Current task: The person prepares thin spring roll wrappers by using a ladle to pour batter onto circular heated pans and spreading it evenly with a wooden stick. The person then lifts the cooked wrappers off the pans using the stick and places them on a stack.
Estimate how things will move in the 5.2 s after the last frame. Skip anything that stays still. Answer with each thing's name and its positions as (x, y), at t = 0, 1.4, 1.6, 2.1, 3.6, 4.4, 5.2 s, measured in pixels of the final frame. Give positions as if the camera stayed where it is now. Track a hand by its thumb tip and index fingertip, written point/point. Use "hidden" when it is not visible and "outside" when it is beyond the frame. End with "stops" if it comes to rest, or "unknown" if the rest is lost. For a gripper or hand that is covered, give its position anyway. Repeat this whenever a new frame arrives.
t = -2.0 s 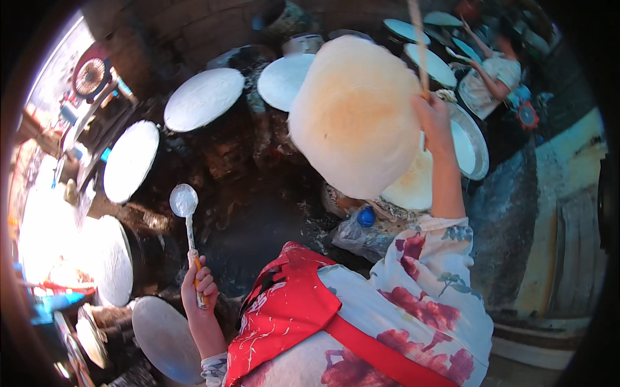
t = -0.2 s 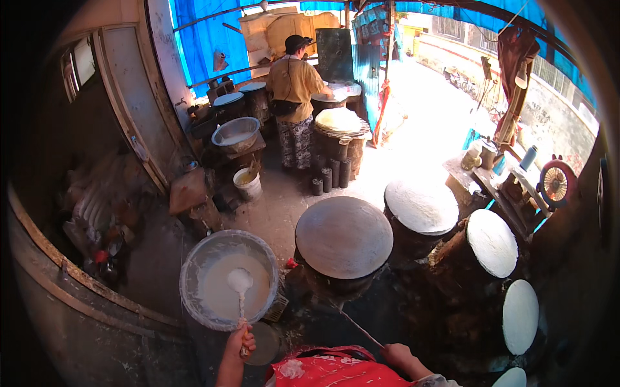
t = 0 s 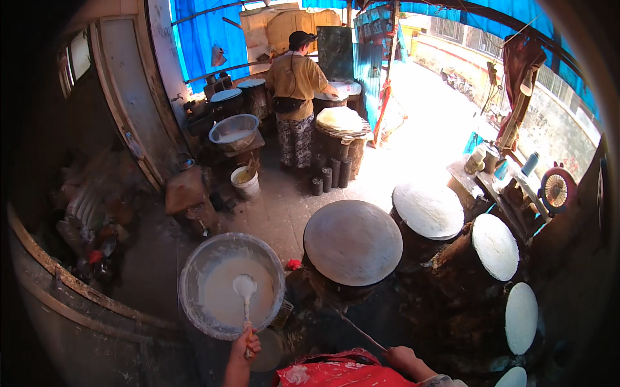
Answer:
metal ladle with orange handle: (247, 312) (254, 310) (258, 320) (268, 336) (246, 305) (259, 312) (189, 265)
flat wooden spreading stick: (362, 332) (347, 331) (350, 333) (359, 330) (336, 316) (320, 300) (318, 275)
left hand: (247, 327)/(254, 331) (252, 339)/(262, 341) (253, 349)/(264, 349) (262, 348)/(272, 350) (248, 319)/(250, 324) (248, 326)/(255, 329) (204, 289)/(205, 293)
right hand: (383, 355)/(389, 357) (371, 354)/(376, 358) (375, 355)/(377, 358) (382, 353)/(384, 357) (368, 344)/(372, 346) (349, 336)/(353, 338) (343, 318)/(344, 324)

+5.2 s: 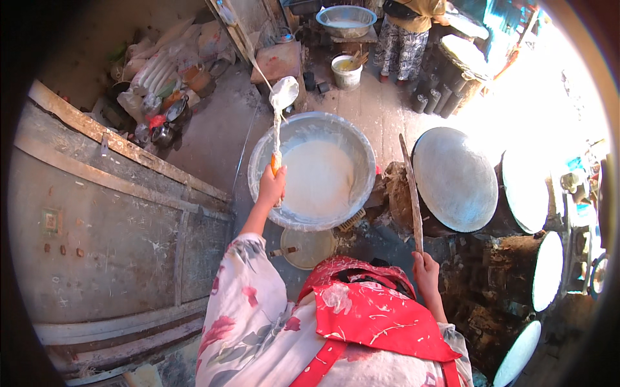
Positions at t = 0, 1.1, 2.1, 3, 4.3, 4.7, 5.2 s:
metal ladle with orange handle: (277, 135) (491, 196) (453, 157) (424, 163) (408, 183) (401, 194) (410, 211)
flat wooden spreading stick: (414, 196) (493, 223) (489, 207) (477, 171) (460, 159) (463, 159) (459, 207)
left hand: (286, 166)/(285, 172) (477, 219)/(472, 214) (440, 186)/(438, 169) (417, 199)/(407, 191) (409, 213)/(403, 217) (403, 225)/(396, 227) (407, 248)/(398, 248)
right hand: (416, 254)/(413, 260) (475, 256)/(469, 258) (473, 238)/(471, 239) (481, 214)/(479, 213) (479, 193)/(479, 192) (485, 193)/(484, 193) (487, 242)/(490, 242)

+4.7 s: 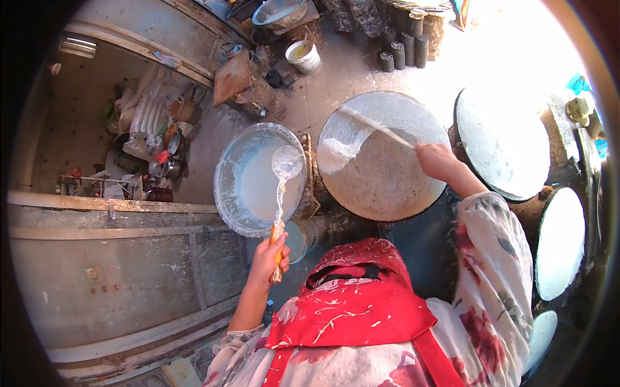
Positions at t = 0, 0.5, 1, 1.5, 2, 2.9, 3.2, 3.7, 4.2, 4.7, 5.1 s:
metal ladle with orange handle: (280, 205) (294, 219) (271, 207) (269, 225) (295, 229) (320, 230) (307, 227) (309, 219) (304, 216) (306, 218) (309, 221)
flat wooden spreading stick: (380, 128) (386, 189) (361, 232) (355, 224) (416, 208) (437, 140) (454, 178) (413, 176) (425, 162) (388, 170) (415, 194)
left hand: (281, 237)/(286, 237) (291, 258)/(291, 257) (275, 255)/(276, 242) (265, 259)/(275, 256) (286, 255)/(298, 256) (306, 261)/(322, 261) (295, 256)/(310, 258) (293, 245)/(309, 248) (293, 241)/(306, 244) (296, 245)/(309, 247) (301, 249)/(310, 249)
right hand: (425, 160)/(425, 160) (438, 225)/(443, 224) (373, 271)/(376, 269) (368, 269)/(372, 273) (413, 261)/(412, 265) (450, 185)/(449, 188) (445, 224)/(447, 226) (419, 232)/(420, 232) (425, 221)/(427, 220) (429, 214)/(430, 213) (441, 249)/(444, 250)

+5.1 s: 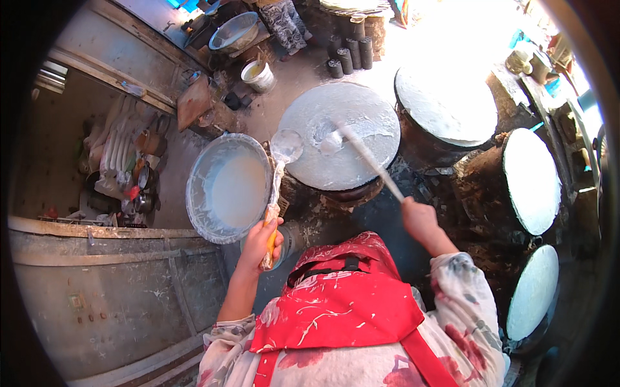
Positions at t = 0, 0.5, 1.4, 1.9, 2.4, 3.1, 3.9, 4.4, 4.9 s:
metal ladle with orange handle: (275, 193) (271, 190) (261, 190) (233, 192) (206, 191) (204, 205) (225, 171) (285, 117) (278, 119)
flat wooden spreading stick: (372, 162) (373, 163) (360, 168) (267, 155) (297, 190) (332, 196) (325, 191) (412, 125) (416, 124)
left hand: (272, 221)/(281, 223) (267, 220)/(276, 221) (258, 215)/(265, 217) (233, 215)/(244, 215) (195, 212)/(209, 210) (197, 220)/(207, 218) (218, 186)/(231, 183) (265, 131)/(289, 130) (263, 131)/(282, 130)
right hand: (409, 207)/(413, 208) (382, 212)/(377, 222) (358, 216)/(361, 221) (288, 215)/(295, 219) (336, 227)/(342, 230) (343, 244)/(351, 249) (364, 236)/(374, 236) (462, 148)/(461, 145) (468, 126)/(468, 124)

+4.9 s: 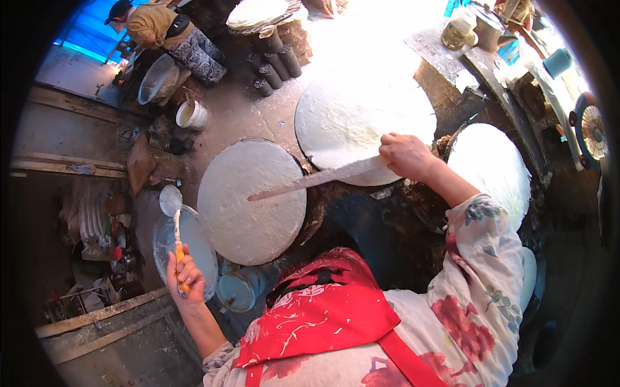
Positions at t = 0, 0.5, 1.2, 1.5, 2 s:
metal ladle with orange handle: (177, 235) (162, 227) (342, 301) (382, 358) (387, 374)
flat wooden spreading stick: (320, 178) (277, 183) outside outside outside
round pale spring roll wrapper: (364, 126) (354, 133) outside outside outside
left hand: (169, 252)/(184, 246) (160, 244)/(172, 239) (313, 289)/(319, 305) (364, 346)/(361, 357) (368, 372)/(366, 371)
right hand: (389, 160)/(389, 155) (374, 181)/(377, 179) outside outside outside

